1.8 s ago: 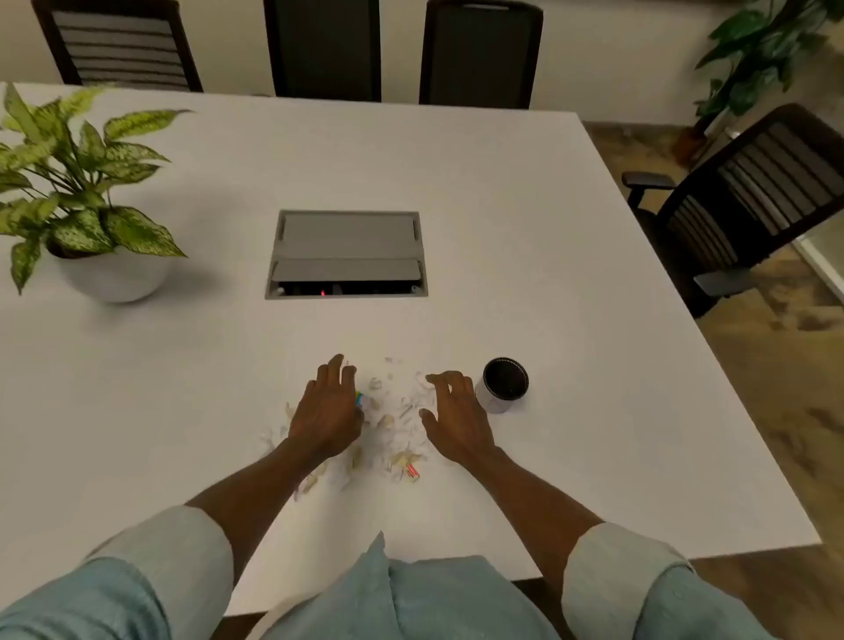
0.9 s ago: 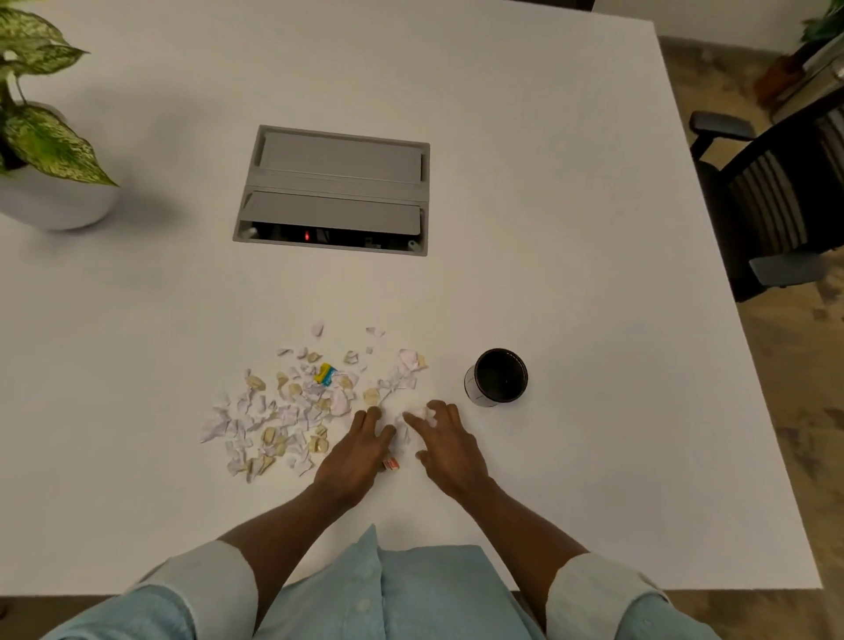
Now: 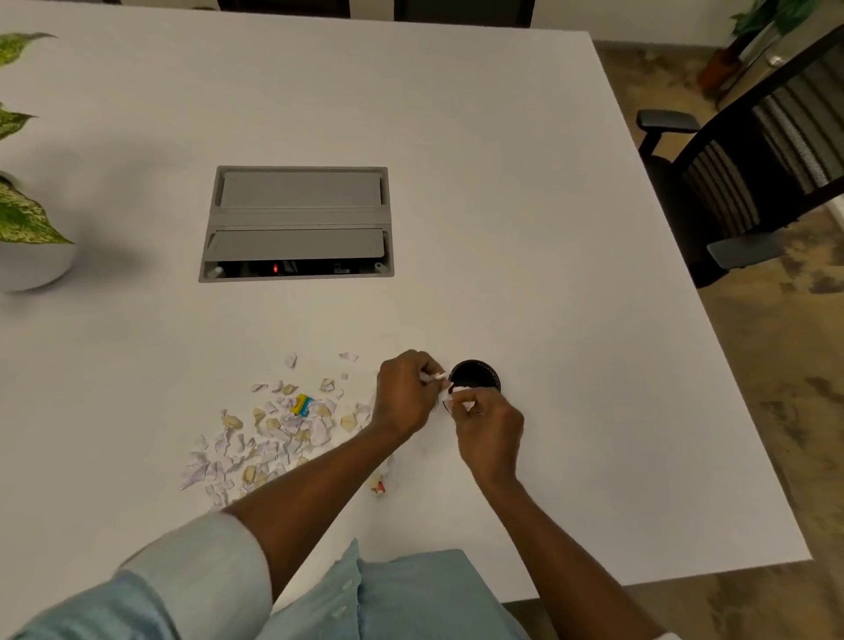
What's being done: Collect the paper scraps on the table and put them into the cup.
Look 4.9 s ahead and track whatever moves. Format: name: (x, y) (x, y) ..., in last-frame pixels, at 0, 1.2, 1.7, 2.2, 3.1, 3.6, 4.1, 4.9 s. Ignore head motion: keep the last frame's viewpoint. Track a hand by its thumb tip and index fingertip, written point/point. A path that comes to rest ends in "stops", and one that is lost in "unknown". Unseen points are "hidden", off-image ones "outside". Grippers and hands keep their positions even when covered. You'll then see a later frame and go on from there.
bunch of white paper scraps: (431, 377) (467, 391) (467, 391) (467, 391) hidden hidden hidden hidden
bunch of white paper scraps: hidden (367, 428) (367, 428) (365, 422) (463, 381) (475, 384) (465, 387) hidden
white, tan and orange paper scraps: (378, 484) (378, 484) (378, 484) (393, 449) (494, 392) (498, 390) (472, 397) hidden
left hand: (443, 382)/(438, 380) (361, 421)/(335, 393) (357, 457)/(349, 403) (338, 459)/(352, 441) (451, 387)/(462, 381) (468, 382)/(477, 377) (357, 398)/(354, 380) (380, 405)/(391, 381)
right hand: (453, 404)/(457, 397) (401, 474)/(416, 437) (366, 489)/(402, 428) (394, 465)/(392, 449) (483, 395)/(482, 385) (488, 387)/(486, 372) (400, 444)/(407, 421) (378, 471)/(376, 445)

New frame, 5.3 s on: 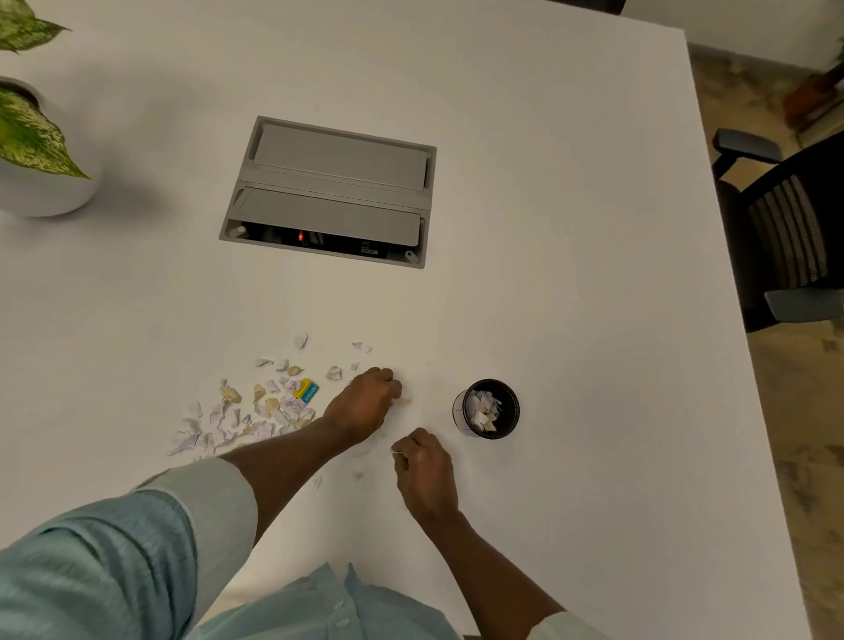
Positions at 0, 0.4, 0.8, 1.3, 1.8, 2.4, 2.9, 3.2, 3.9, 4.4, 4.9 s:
bunch of pinkish white paper scraps: (397, 393) (438, 375) (481, 401) (487, 406) (485, 409) hidden hidden hidden hidden hidden hidden
small bunch of white paper scraps: (398, 453) (434, 449) (500, 428) (498, 420) (489, 420) hidden hidden hidden hidden hidden hidden
pinch of tiny white paper scraps: hidden hidden hidden hidden (366, 449) (366, 449) (359, 460) (384, 456) (488, 403) (484, 410) hidden
left hand: (379, 400)/(392, 399) (443, 378)/(442, 370) (476, 395)/(478, 392) (482, 393)/(485, 389) (328, 451)/(340, 411) (328, 467)/(337, 404) stops
right hand: (400, 459)/(396, 453) (426, 449)/(426, 442) (496, 430)/(500, 429) (510, 415)/(507, 406) (423, 438)/(414, 423) (350, 461)/(363, 415) (374, 503)/(369, 490) (391, 467)/(386, 467) (497, 411)/(490, 401) (383, 466)/(378, 455) (390, 483)/(381, 470)

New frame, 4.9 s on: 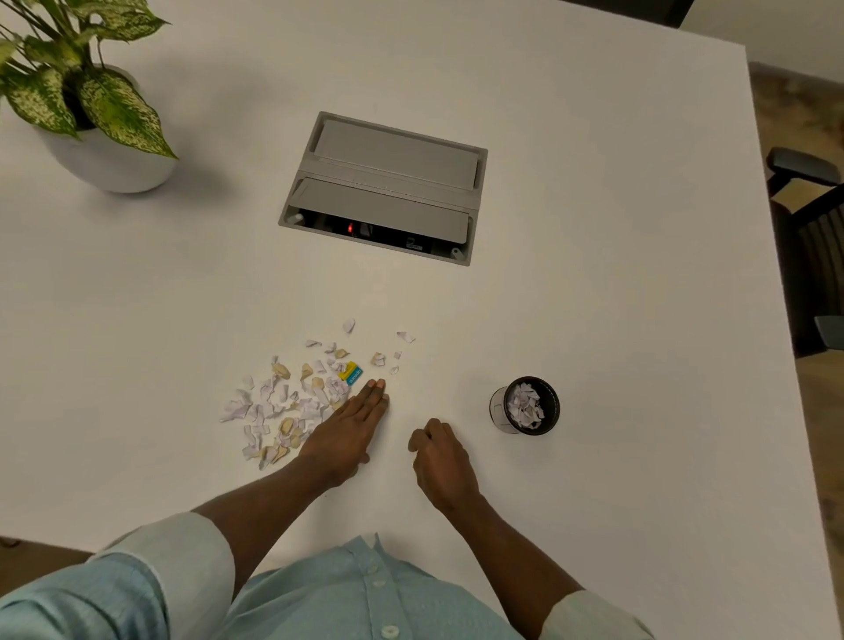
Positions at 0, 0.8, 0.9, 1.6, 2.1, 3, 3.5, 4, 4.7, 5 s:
yellow and blue paper scrap: (351, 372) (351, 372) (351, 372) (351, 372) (351, 372) (351, 372) (351, 372) (351, 372) (351, 372) (395, 378)
tan paper scrap: (421, 439) (524, 403) (526, 405) hidden hidden hidden hidden hidden hidden hidden
few small white paper scraps: (378, 359) (378, 359) (378, 359) (382, 355) (385, 352) (424, 378) (536, 399) hidden hidden hidden
left hand: (366, 447)/(381, 387) (369, 447)/(383, 386) (370, 446)/(384, 388) (397, 380)/(383, 346) (385, 362)/(389, 370) (419, 387)/(421, 381) (529, 395)/(532, 396) (410, 400)/(408, 398) (369, 460)/(371, 403) (369, 459)/(372, 404)
right hand: (426, 469)/(418, 456) (526, 412)/(521, 405) (534, 411)/(523, 405) (427, 375)/(427, 358) (402, 357)/(393, 337) (456, 379)/(451, 375) (558, 412)/(545, 398) (450, 384)/(447, 372) (364, 379)/(322, 362) (369, 388)/(359, 383)

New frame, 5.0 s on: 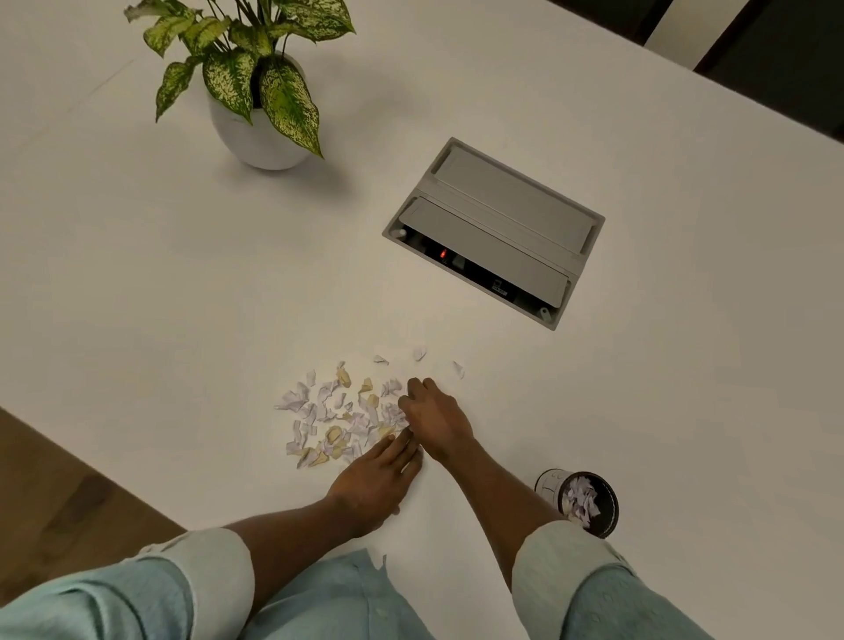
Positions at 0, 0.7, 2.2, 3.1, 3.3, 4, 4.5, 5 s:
yellow and blue paper scrap: (452, 426) (582, 492) hidden hidden (570, 513) stops
pinch of small white paper scraps: (458, 368) (458, 368) (423, 355) (550, 462) (585, 491) (584, 505) hidden hidden
bunch of white and tan paper scraps: hidden (304, 444) (304, 444) (304, 444) (304, 444) (304, 444) (304, 444) (328, 448)
bunch of tan and white paper scraps: hidden (338, 455) (338, 455) (338, 455) (338, 455) (338, 455) (338, 455) (337, 480)
left hand: (401, 495)/(422, 441) (399, 495)/(421, 440) (396, 485)/(421, 440) (395, 494)/(419, 440) (399, 495)/(421, 441) (373, 512)/(385, 475) (306, 502)/(305, 430) (326, 470)/(345, 441)
right hand: (422, 424)/(414, 415) (570, 488)/(575, 482) (424, 361)/(420, 338) (548, 470)/(545, 463) (589, 503)/(587, 494) (488, 502)/(481, 493) (366, 510)/(395, 466) (338, 485)/(357, 457)

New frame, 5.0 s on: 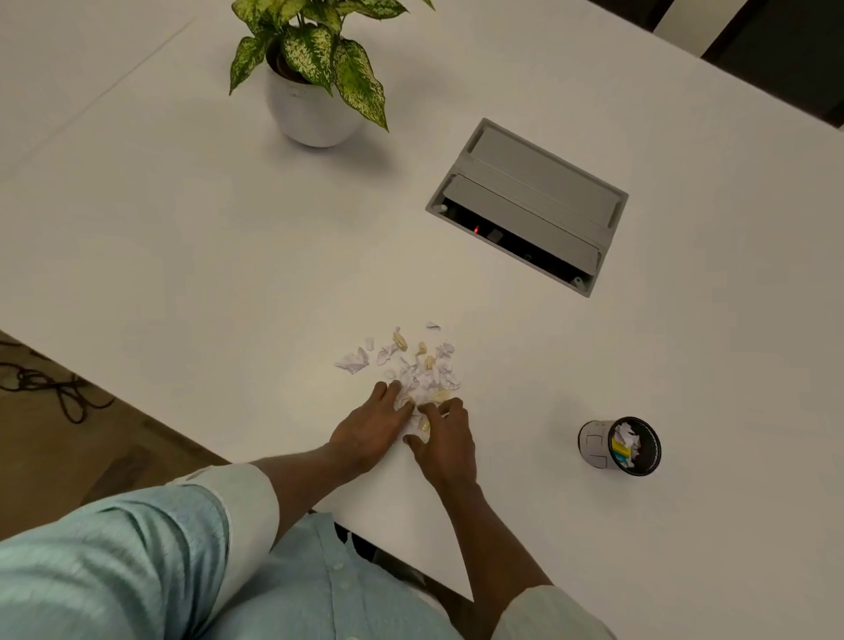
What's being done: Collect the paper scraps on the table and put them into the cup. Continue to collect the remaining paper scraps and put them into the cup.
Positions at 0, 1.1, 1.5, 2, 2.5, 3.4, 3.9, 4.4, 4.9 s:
bunch of white and tan paper scraps: (402, 400) (468, 411) (574, 425) (638, 436) (634, 442) (626, 439) stops
bunch of tan and white paper scraps: (423, 422) (489, 445) (593, 454) (669, 461) (659, 460) hidden hidden (631, 454) (631, 454)
left hand: (394, 423)/(409, 398) (456, 418)/(459, 418) (565, 430)/(563, 428) (633, 441)/(630, 435) (625, 437)/(632, 432) (489, 479)/(531, 416) (495, 482)/(532, 417) (488, 480)/(533, 415) (487, 466)/(533, 411)
right hand: (407, 437)/(421, 411) (480, 441)/(488, 449) (581, 448)/(591, 450) (659, 461)/(659, 454) (664, 471)/(664, 456) (608, 452)/(632, 439) (608, 444)/(620, 437) (642, 397)/(647, 387) (603, 411)/(618, 396)

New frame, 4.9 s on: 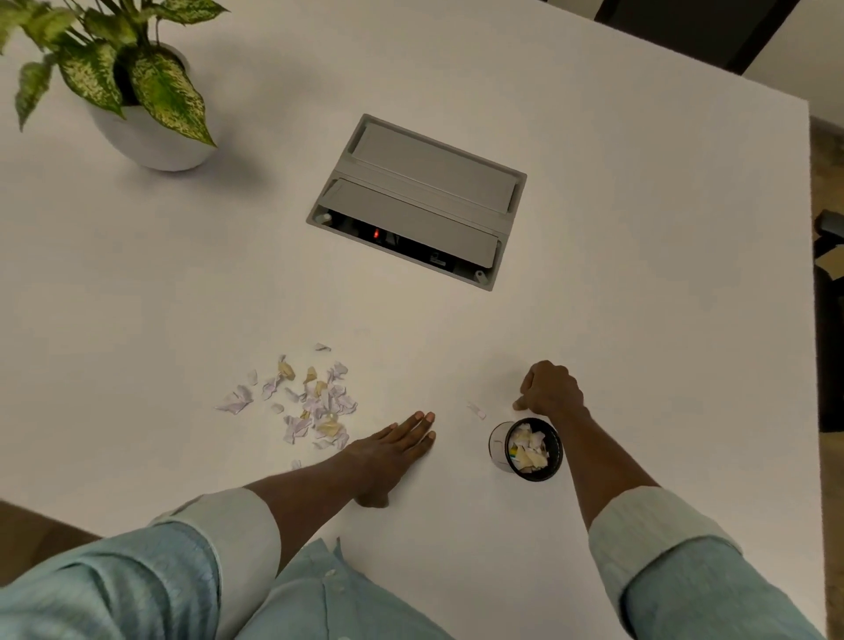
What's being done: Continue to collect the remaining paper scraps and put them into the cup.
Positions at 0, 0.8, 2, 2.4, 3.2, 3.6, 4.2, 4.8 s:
stray white paper scraps: (477, 410) (471, 404) (530, 444) (505, 448) hidden hidden hidden hidden
small bunch of white and tan paper scraps: (330, 430) (330, 430) (330, 430) (330, 430) (330, 430) (330, 430) (338, 450) (446, 464)
small bunch of white paper scraps: (297, 426) (297, 426) (297, 426) (297, 426) (297, 426) (296, 428) (296, 431) (381, 455)
left hand: (389, 492)/(432, 425) (385, 496)/(432, 423) (395, 494)/(433, 425) (394, 504)/(410, 447) (279, 505)/(270, 437) (294, 491)/(294, 418) (273, 460)/(280, 461) (379, 465)/(384, 466)
right hand: (508, 412)/(524, 393) (478, 406)/(476, 394) (536, 447)/(534, 447) (504, 453)/(497, 441) (325, 518)/(344, 444) (332, 477)/(323, 421) (338, 460)/(329, 454) (434, 466)/(440, 464)

